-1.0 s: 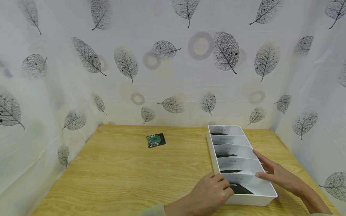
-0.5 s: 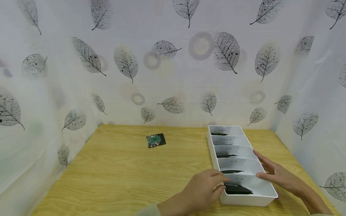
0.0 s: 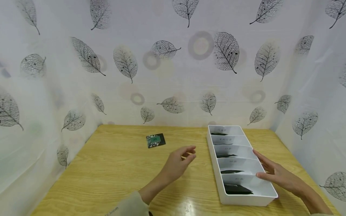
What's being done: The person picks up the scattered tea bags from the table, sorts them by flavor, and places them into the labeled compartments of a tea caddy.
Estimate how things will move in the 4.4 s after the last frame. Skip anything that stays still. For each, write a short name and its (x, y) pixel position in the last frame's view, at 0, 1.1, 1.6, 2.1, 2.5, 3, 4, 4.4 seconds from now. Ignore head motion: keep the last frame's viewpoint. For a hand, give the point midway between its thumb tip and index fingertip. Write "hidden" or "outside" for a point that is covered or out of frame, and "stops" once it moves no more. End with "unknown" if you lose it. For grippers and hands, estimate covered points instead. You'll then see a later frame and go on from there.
black and green floral tea bag packet: (156, 140) (157, 140) (157, 140) (159, 142) (158, 142) (158, 141) (169, 135) (174, 136)
left hand: (196, 152) (149, 136) (151, 143) (153, 141) (150, 141) (152, 142) (161, 132) (166, 132)

